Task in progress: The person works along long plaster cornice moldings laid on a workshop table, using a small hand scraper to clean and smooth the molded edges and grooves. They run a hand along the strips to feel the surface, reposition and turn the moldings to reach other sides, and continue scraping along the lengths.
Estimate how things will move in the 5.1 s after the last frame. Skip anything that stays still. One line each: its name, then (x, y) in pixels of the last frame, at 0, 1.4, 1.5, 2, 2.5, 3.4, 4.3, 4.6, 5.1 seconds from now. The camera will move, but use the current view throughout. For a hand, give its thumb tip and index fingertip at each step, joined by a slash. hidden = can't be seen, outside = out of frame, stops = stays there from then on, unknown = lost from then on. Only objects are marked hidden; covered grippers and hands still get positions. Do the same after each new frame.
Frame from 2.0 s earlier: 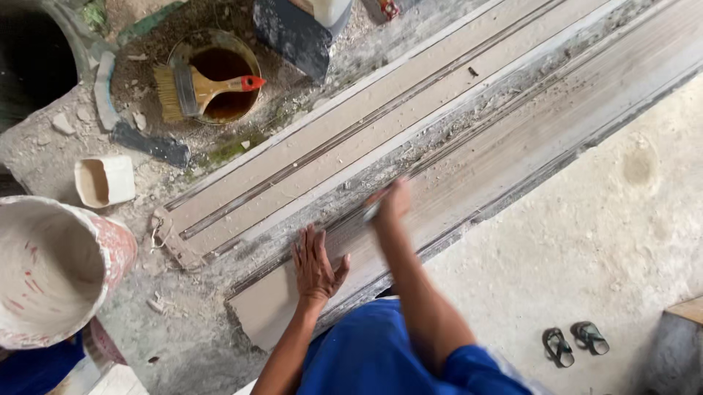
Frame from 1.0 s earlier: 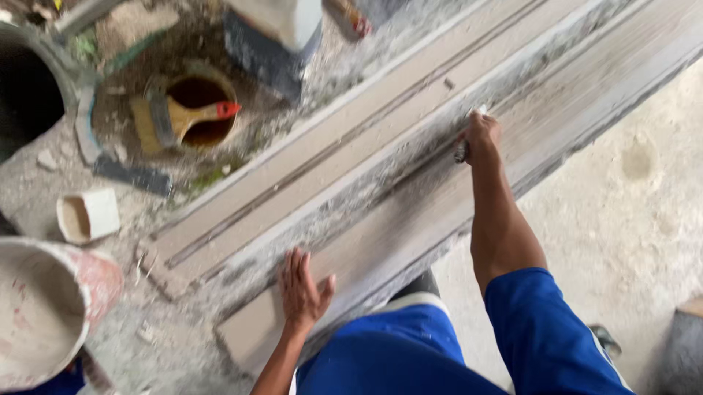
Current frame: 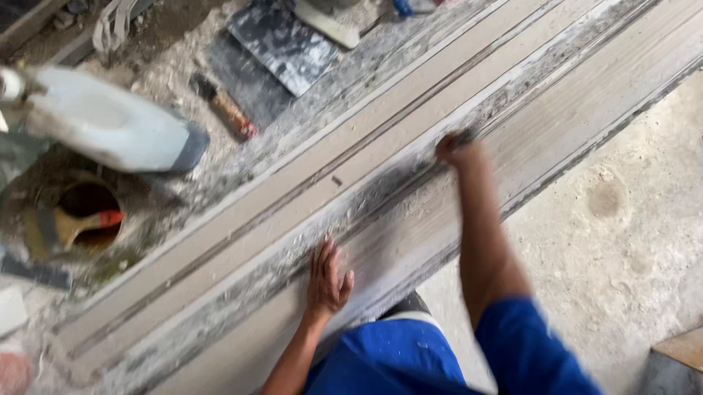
small metal hand scraper: (461, 139) (272, 289) (265, 301) (367, 221) (357, 208) (359, 223) (352, 230) (400, 186) (403, 191)
left hand: (349, 273)/(336, 249) (260, 306)/(262, 291) (258, 316)/(261, 300) (353, 230)/(354, 224) (345, 202)/(334, 206) (350, 229)/(346, 226) (342, 244)/(357, 213) (385, 195)/(388, 188) (396, 198)/(395, 198)
right hand: (459, 141)/(452, 131) (384, 255)/(391, 243) (385, 258)/(392, 246) (394, 257)/(401, 247) (432, 215)/(444, 203) (433, 196)/(457, 176) (431, 204)/(453, 183) (435, 202)/(457, 181) (438, 197)/(461, 177)

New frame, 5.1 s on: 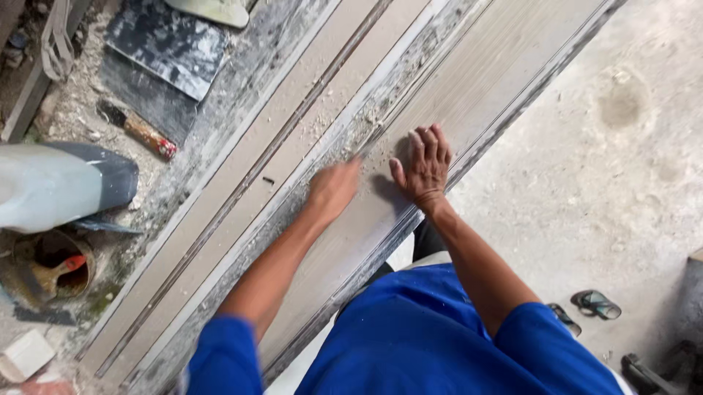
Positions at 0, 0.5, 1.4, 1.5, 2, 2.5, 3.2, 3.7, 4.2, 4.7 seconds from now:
small metal hand scraper: (358, 159) (377, 124) (329, 183) (368, 137) (339, 165) (420, 75) (393, 99) outside (358, 144) (397, 92)
left hand: (351, 169)/(352, 168) (367, 146)/(368, 130) (325, 192)/(326, 173) (369, 149)/(366, 128) (336, 173)/(336, 155) (415, 73)/(407, 64) (393, 115)/(389, 99) outside (361, 152)/(349, 151) (403, 85)/(389, 103)
right hand: (393, 158)/(414, 131) (465, 69)/(503, 38) (445, 84)/(480, 54) (443, 86)/(479, 56) (457, 73)/(492, 43) outside outside outside outside outside

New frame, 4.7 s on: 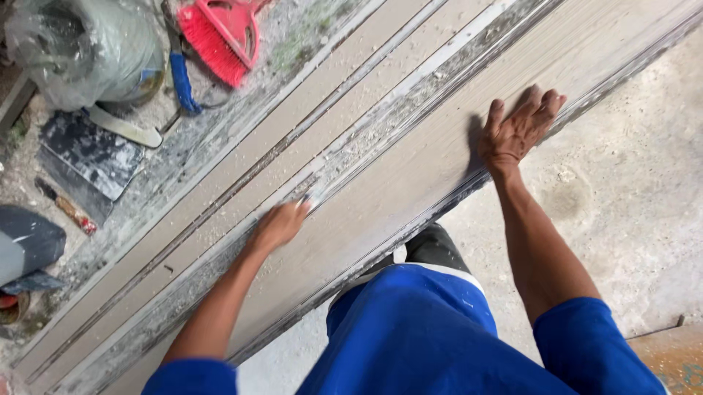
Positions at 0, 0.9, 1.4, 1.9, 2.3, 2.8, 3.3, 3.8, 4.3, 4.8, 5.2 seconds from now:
small metal hand scraper: (308, 203) (419, 159) outside (388, 63) (334, 92) (328, 109) (266, 165) (301, 131) (215, 203) (429, 34) outside
left hand: (309, 202)/(303, 207) (415, 197)/(409, 182) (351, 188)/(323, 193) (308, 205)/(290, 234) (283, 210)/(268, 243) (276, 215)/(266, 248) (278, 214)/(261, 243) (282, 214)/(263, 248) (277, 214)/(259, 245) (321, 182)/(301, 211) (379, 118)/(349, 148)
right hand: (497, 98)/(539, 81) (414, 170)/(415, 172) (524, 35)/(492, 37) (386, 102)/(359, 116) (332, 133)/(318, 140) (325, 137)/(305, 142) (250, 190)/(262, 174) (299, 140)/(315, 121) (202, 229)/(203, 220) (460, 33)/(436, 17) outside

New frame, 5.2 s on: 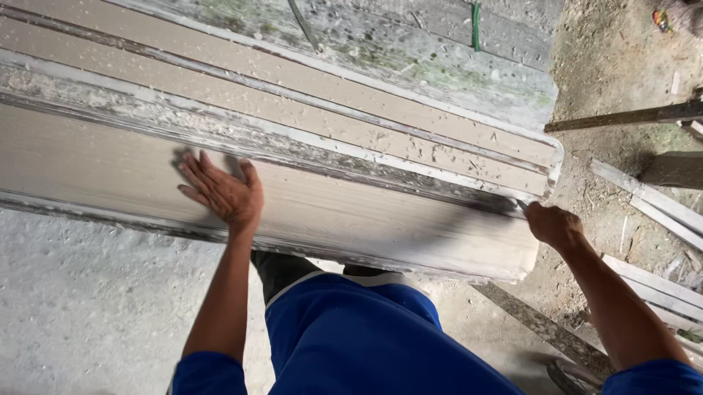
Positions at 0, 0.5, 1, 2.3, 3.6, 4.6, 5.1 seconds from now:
small metal hand scraper: (527, 208) (513, 214) (237, 115) (123, 54) outside outside outside
left hand: (246, 160)/(202, 152) (213, 170)/(163, 174) (230, 168)/(186, 169) (81, 115)/(25, 120) outside outside outside
right hand: (524, 212)/(530, 214) (501, 217)/(489, 201) (220, 134)/(210, 123) (115, 72)/(96, 66) outside outside outside

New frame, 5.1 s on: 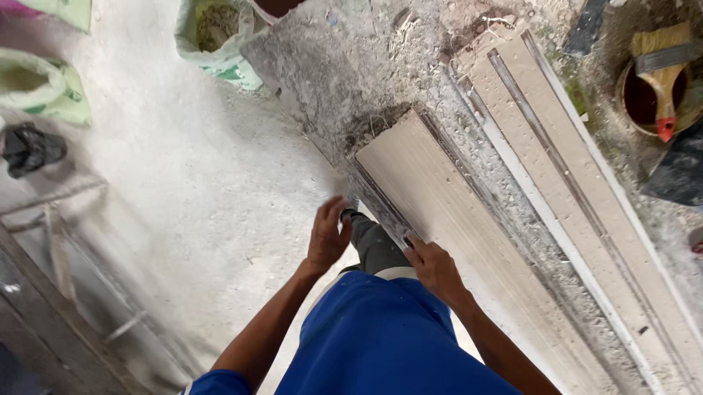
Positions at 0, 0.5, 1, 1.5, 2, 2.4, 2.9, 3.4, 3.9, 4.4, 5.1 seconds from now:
small metal hand scraper: (408, 241) (385, 229) (333, 203) (330, 217) (378, 274) outside (455, 357) outside outside outside outside
left hand: (346, 218)/(346, 203) (329, 165)/(333, 152) (351, 153)/(363, 141) (365, 181)/(386, 176) (398, 221)/(421, 218) (460, 321)/(492, 314) (445, 308)/(475, 298) (432, 293)/(465, 291) (442, 298)/(477, 293) outside outside
right hand: (405, 246)/(408, 230) (386, 239)/(387, 225) (329, 211)/(332, 201) (363, 232)/(354, 220) (415, 288)/(407, 276) outside (473, 364)/(465, 350) outside outside outside outside

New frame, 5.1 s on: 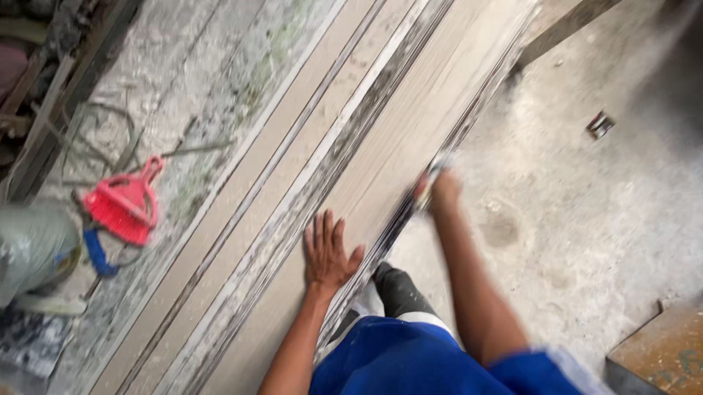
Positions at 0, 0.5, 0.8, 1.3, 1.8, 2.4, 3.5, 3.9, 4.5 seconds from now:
small metal hand scraper: (431, 182) (515, 59) (558, 37) (470, 89) (331, 259) (275, 335) (247, 383) outside hidden
left hand: (364, 243)/(341, 213) (347, 250)/(324, 225) (344, 250)/(314, 235) (379, 242)/(361, 242) (338, 277)/(323, 278) (295, 343)/(266, 355) outside/(240, 388) outside outside
right hand: (446, 151)/(430, 149) (512, 39)/(503, 35) (542, 8)/(530, 24) (482, 97)/(459, 98) (343, 261)/(337, 251) (277, 345)/(270, 337) outside/(256, 384) outside outside

